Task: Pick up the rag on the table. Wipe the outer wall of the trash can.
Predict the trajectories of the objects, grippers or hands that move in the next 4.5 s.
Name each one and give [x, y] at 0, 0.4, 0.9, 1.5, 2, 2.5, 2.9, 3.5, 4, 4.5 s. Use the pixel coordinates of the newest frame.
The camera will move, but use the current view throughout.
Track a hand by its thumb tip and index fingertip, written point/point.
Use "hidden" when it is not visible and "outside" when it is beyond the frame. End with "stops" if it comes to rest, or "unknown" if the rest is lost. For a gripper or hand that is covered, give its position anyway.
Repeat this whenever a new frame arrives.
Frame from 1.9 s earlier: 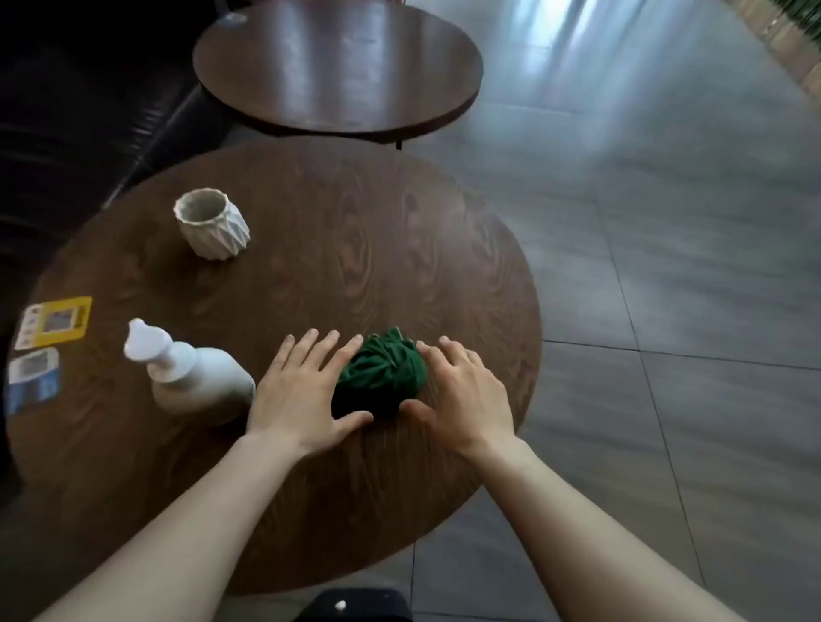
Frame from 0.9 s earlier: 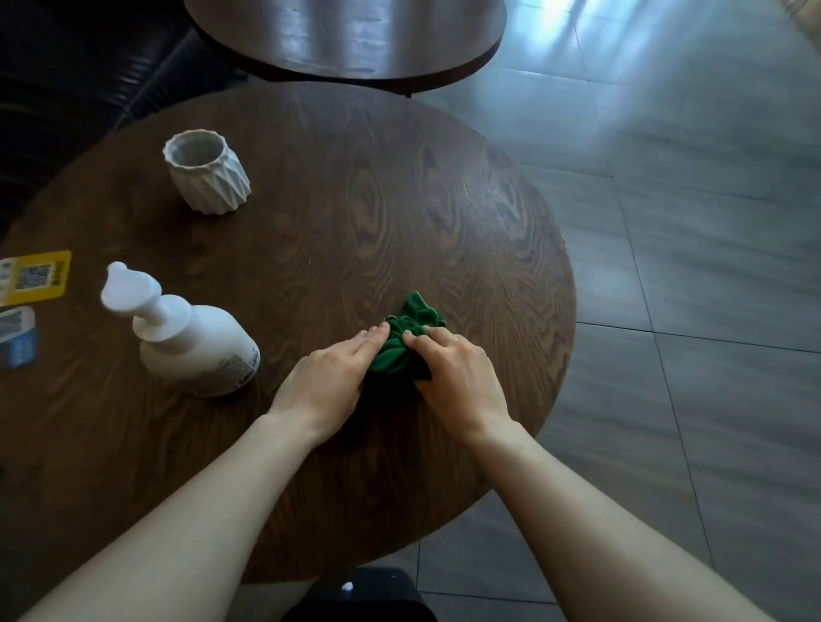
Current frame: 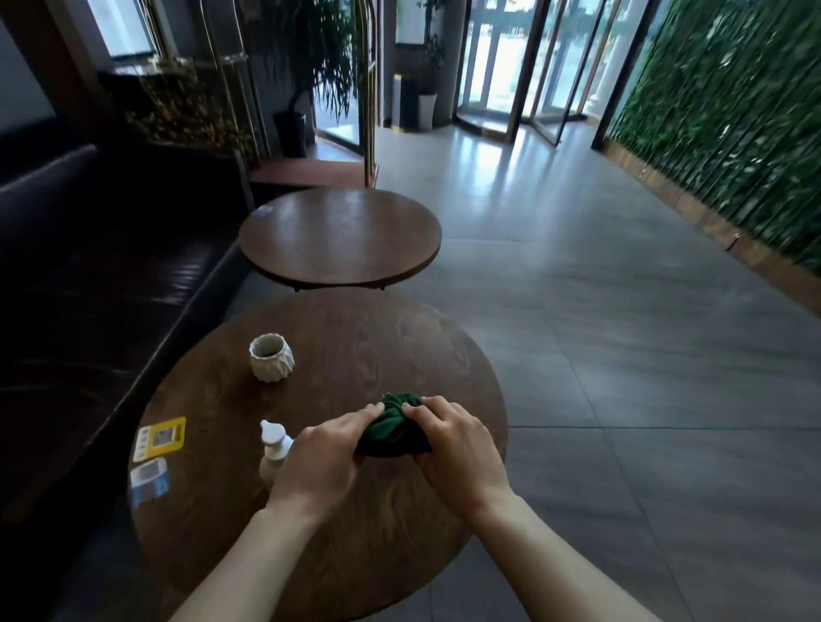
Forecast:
green rag: [391, 427] [394, 427] outside hidden hidden hidden outside outside outside outside
left hand: [356, 447]/[383, 400] [335, 453]/[384, 379] outside/[549, 606] unknown
right hand: [420, 435]/[403, 399] [428, 446]/[414, 382] outside/[576, 532] unknown

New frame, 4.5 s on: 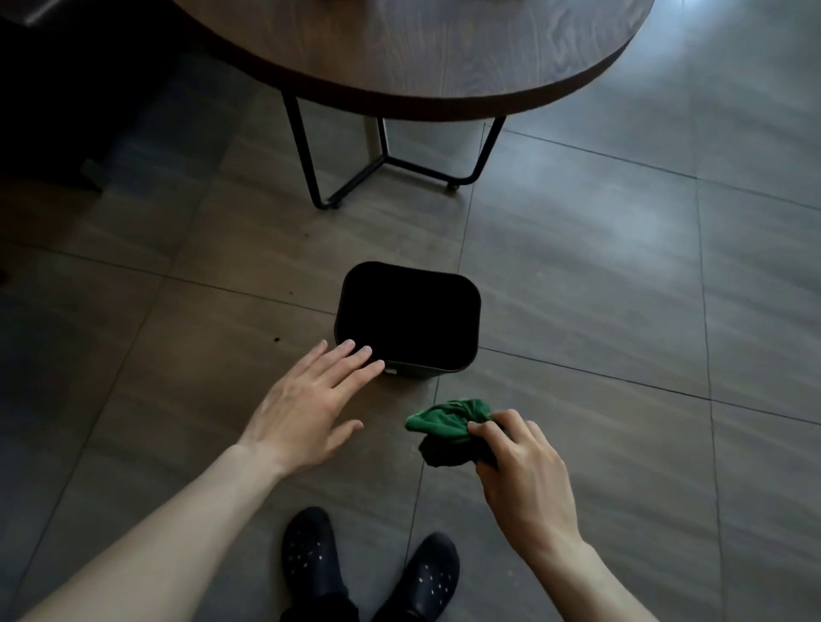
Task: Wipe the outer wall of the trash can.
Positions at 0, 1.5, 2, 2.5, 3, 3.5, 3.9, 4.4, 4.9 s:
green rag: [452, 431] [481, 324] [418, 330] [413, 366] [399, 356] [419, 333] [430, 358] [437, 392] [429, 372]
black trash can: [408, 319] [416, 359] [405, 364] [405, 358] [404, 361] [409, 366] [411, 368] stops
left hand: [362, 423]/[380, 359] [397, 320]/[409, 312] [383, 308]/[397, 286] [381, 307]/[395, 283] [378, 307]/[392, 284] [387, 309]/[404, 288] [389, 313]/[406, 291] [396, 322]/[414, 303] [394, 318]/[411, 299]
right hand: [481, 471]/[477, 441] [502, 328]/[503, 310] [439, 335]/[435, 315] [393, 393]/[380, 373] [378, 384]/[368, 359] [401, 357]/[409, 323] [421, 386]/[407, 361] [418, 414]/[398, 407] [412, 399]/[396, 385]

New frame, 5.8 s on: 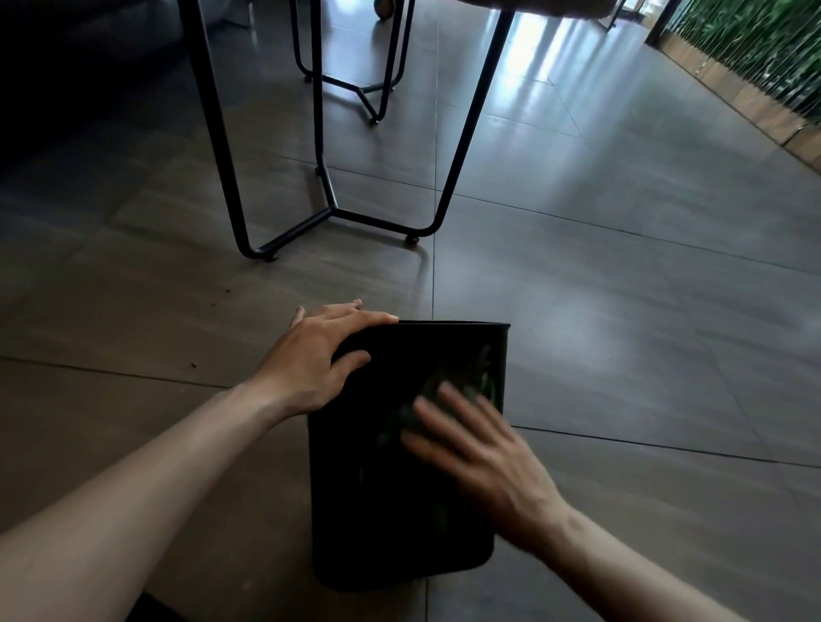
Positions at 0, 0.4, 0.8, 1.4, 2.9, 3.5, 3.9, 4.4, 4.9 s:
green rag: [439, 404] [440, 478] [421, 384] [424, 377] [455, 431] [441, 410] [444, 493] [444, 463] [441, 474]
black trash can: [404, 451] [408, 455] [406, 457] [406, 457] [411, 455] [414, 457] [423, 466] [422, 468] [424, 475]
left hand: [363, 348]/[393, 309] [367, 351]/[397, 312] [365, 350]/[396, 311] [365, 349]/[395, 309] [370, 353]/[399, 312] [374, 357]/[406, 316] [385, 365]/[418, 328] [384, 368]/[420, 328] [382, 373]/[419, 334]
right hand: [446, 460]/[411, 428] [418, 540]/[377, 527] [430, 439]/[416, 380] [429, 428]/[407, 375] [452, 485]/[415, 454] [449, 451]/[421, 410] [410, 550]/[375, 538] [417, 520]/[385, 501] [416, 526]/[387, 503]

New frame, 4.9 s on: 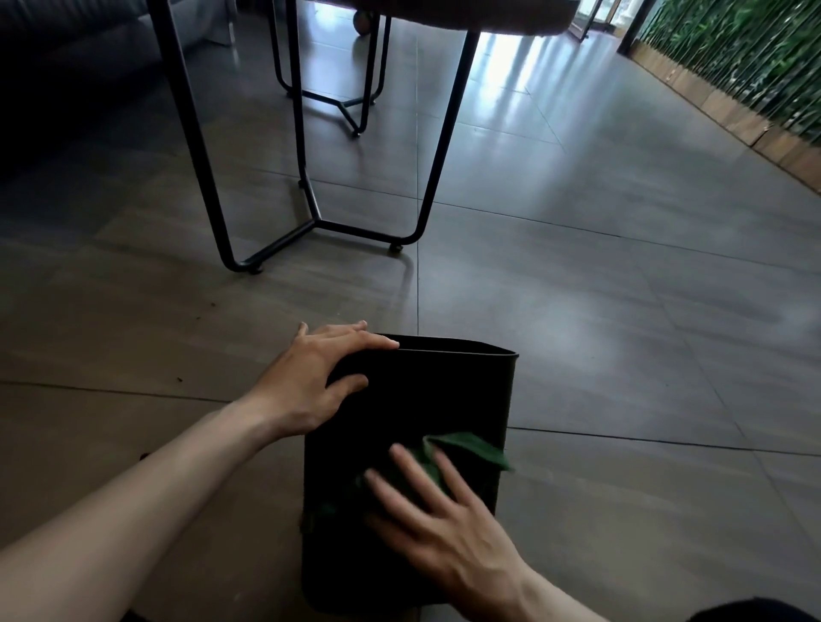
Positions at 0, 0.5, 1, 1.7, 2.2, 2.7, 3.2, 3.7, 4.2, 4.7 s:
green rag: [423, 472] [428, 445] [534, 323] [507, 403] [438, 333] [376, 330] [367, 361] [399, 485] [385, 448] [395, 353]
black trash can: [404, 472] [400, 469] [382, 479] [348, 479] [373, 434] [357, 432] [357, 426] [357, 421] [361, 409] [358, 423]
left hand: [362, 375]/[395, 336] [358, 372]/[391, 331] [326, 382]/[360, 343] [276, 378]/[308, 354] [391, 374]/[397, 285] [340, 338]/[360, 282] [327, 325]/[350, 280] [327, 330]/[351, 283] [338, 328]/[361, 283] [347, 326]/[357, 270]
right hand: [400, 524]/[372, 502] [406, 500]/[372, 466] [540, 348]/[553, 278] [482, 401]/[462, 377] [407, 326]/[398, 294] [366, 386]/[373, 314] [376, 402]/[358, 350] [371, 521]/[335, 506] [359, 496]/[322, 466] [368, 403]/[357, 336]

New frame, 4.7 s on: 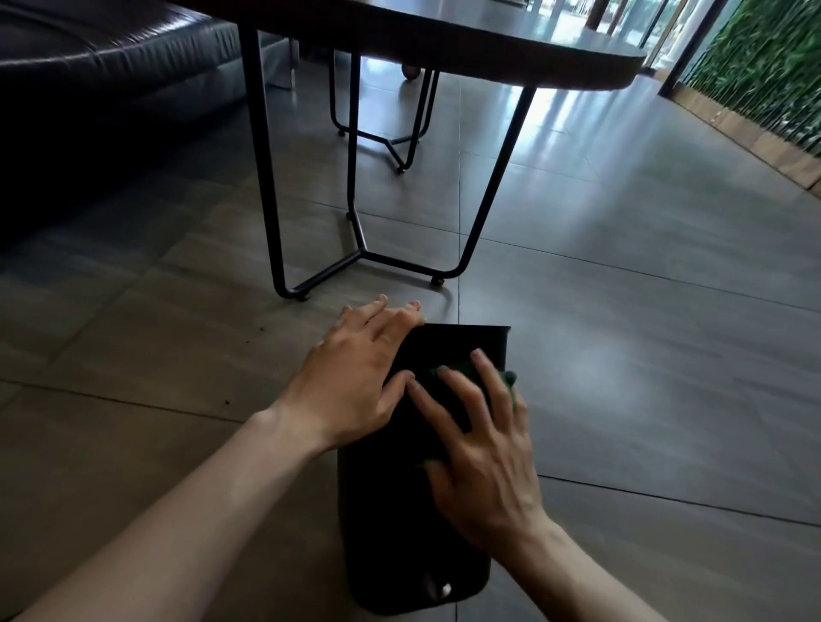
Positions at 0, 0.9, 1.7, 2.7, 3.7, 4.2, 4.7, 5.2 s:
green rag: [455, 400] [434, 437] [453, 557] [447, 451] [479, 463] [470, 490] [553, 369] [508, 393]
black trash can: [417, 472] [408, 459] [412, 459] [405, 453] [417, 455] [412, 456] [391, 451] [388, 440]
left hand: [409, 370]/[423, 314] [383, 364]/[410, 307] [389, 366]/[415, 307] [419, 403]/[432, 317] [403, 441]/[439, 355] [392, 446]/[431, 368] [341, 435]/[375, 361] [324, 421]/[337, 365]
right hand: [425, 450]/[417, 380] [397, 490]/[375, 456] [457, 613]/[420, 579] [428, 495]/[406, 459] [446, 497]/[423, 477] [416, 525]/[391, 515] [554, 379]/[527, 322] [490, 398]/[482, 377]

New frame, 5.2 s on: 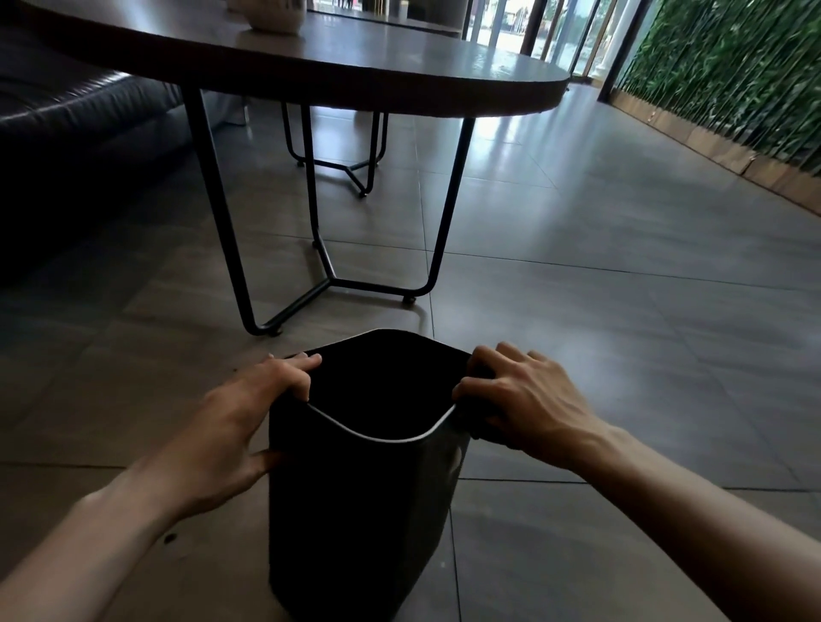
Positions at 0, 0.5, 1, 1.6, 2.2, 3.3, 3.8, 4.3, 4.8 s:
green rag: [480, 408] [484, 393] [491, 417] [430, 462] [419, 447] [380, 431] [372, 433] [336, 425] [344, 398]
black trash can: [366, 472] [404, 449] [400, 456] [367, 449] [347, 444] [336, 442] [311, 433] [324, 451] [333, 450]
left hand: [299, 463]/[305, 406] [452, 476]/[485, 407] [387, 479]/[408, 404] [354, 520]/[390, 406] [356, 511]/[385, 390] [319, 486]/[384, 380] [258, 438]/[303, 349] [247, 429]/[300, 357] [260, 421]/[322, 358]
right hand: [463, 415]/[454, 395] [468, 406]/[459, 386] [499, 403]/[509, 390] [418, 470]/[452, 436] [409, 448]/[433, 419] [386, 460]/[399, 396] [357, 478]/[327, 443] [312, 480]/[277, 443] [327, 446]/[300, 402]

